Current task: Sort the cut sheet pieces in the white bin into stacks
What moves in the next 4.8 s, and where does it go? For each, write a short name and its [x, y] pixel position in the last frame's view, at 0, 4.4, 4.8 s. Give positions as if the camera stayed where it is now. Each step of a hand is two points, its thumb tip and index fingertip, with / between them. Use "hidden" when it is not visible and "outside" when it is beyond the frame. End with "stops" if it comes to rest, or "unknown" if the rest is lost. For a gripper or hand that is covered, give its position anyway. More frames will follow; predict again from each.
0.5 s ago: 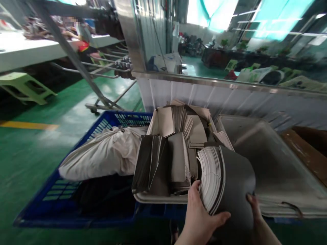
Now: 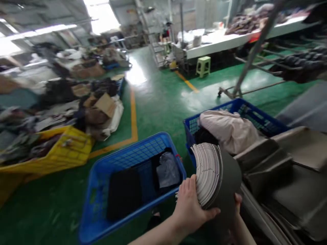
stack of dark grey rounded sheets: [299, 197] [300, 183] [300, 177]
right hand: [233, 193]/[218, 190] [308, 196]/[317, 206] [295, 187]/[313, 194]

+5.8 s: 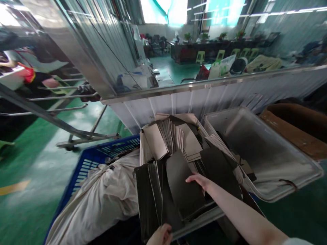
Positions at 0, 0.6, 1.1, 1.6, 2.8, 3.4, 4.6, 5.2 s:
stack of dark grey rounded sheets: [184, 184] [214, 214] outside [192, 178] [193, 173] [199, 177] [209, 173] [210, 171]
thin bunch of dark sheets: [220, 170] [220, 170] [220, 170] [220, 170] [212, 171] [215, 161] [223, 163] [222, 160]
left hand: [176, 229]/[175, 225] [185, 206]/[190, 190] [199, 240]/[197, 208] [193, 176]/[185, 167] [196, 171]/[184, 168] [198, 172]/[187, 164] [212, 171]/[196, 160] [213, 170]/[197, 159]
right hand: [190, 181]/[187, 177] [234, 208]/[217, 209] [218, 198]/[215, 213] [203, 164]/[204, 180] [211, 159]/[211, 151] [214, 159]/[212, 155] [219, 164]/[218, 161] [215, 166]/[217, 161]

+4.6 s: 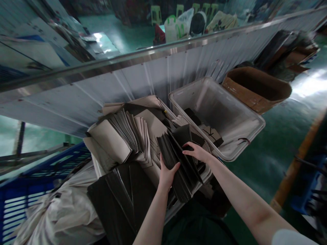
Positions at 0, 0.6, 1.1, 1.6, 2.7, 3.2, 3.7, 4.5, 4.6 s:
stack of dark grey rounded sheets: [176, 165] [177, 162] [175, 166] [176, 164] [175, 167] [181, 160] [182, 158] stops
left hand: [178, 163]/[161, 154] [179, 160]/[163, 153] [176, 164]/[160, 157] [179, 161]/[165, 154] [177, 162]/[161, 155] [181, 159]/[167, 153] [179, 166]/[171, 158] [181, 167]/[174, 159] [180, 167]/[174, 159]
right hand: [185, 153]/[184, 148] [181, 155]/[183, 149] [187, 147]/[190, 146] [176, 159]/[182, 150] [185, 149]/[186, 136] [182, 150]/[179, 149] [178, 161]/[181, 148] stops

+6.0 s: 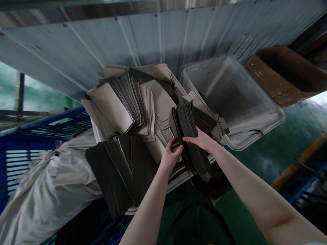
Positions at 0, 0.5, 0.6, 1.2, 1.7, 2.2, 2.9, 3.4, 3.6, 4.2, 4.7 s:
left hand: [182, 146]/[178, 137] [182, 146]/[179, 138] [182, 146]/[179, 138] [191, 148]/[185, 147] [189, 148]/[185, 147] [190, 147]/[185, 146] [184, 150]/[180, 148] [183, 150]/[181, 148] [182, 151]/[178, 140] [195, 147]/[187, 146] [193, 147]/[188, 147]

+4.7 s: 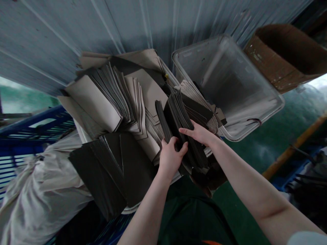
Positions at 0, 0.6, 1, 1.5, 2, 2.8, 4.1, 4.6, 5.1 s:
right hand: [182, 130]/[181, 123] [182, 130]/[182, 124] [182, 130]/[182, 124] [183, 129]/[182, 124] [186, 125]/[182, 123] stops

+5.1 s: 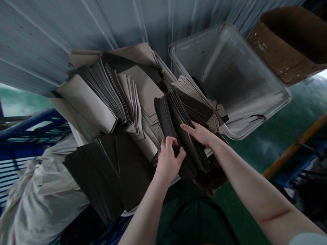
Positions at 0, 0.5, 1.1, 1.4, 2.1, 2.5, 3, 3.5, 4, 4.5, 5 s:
left hand: [182, 148]/[180, 144] [190, 144]/[185, 141] [188, 145]/[182, 142] [186, 144]/[182, 141] [188, 144]/[180, 144] [187, 143]/[183, 139] [189, 144]/[182, 143] [184, 144]/[182, 133] [192, 140]/[182, 135] [190, 139]/[183, 136] [193, 140]/[183, 135]
right hand: [184, 125]/[180, 124] [184, 124]/[180, 122] [184, 124]/[181, 122] [184, 126]/[180, 124] [187, 127]/[184, 121] [189, 129]/[187, 117] [186, 133]/[185, 118] [183, 130]/[183, 121] [190, 120]/[183, 122] stops

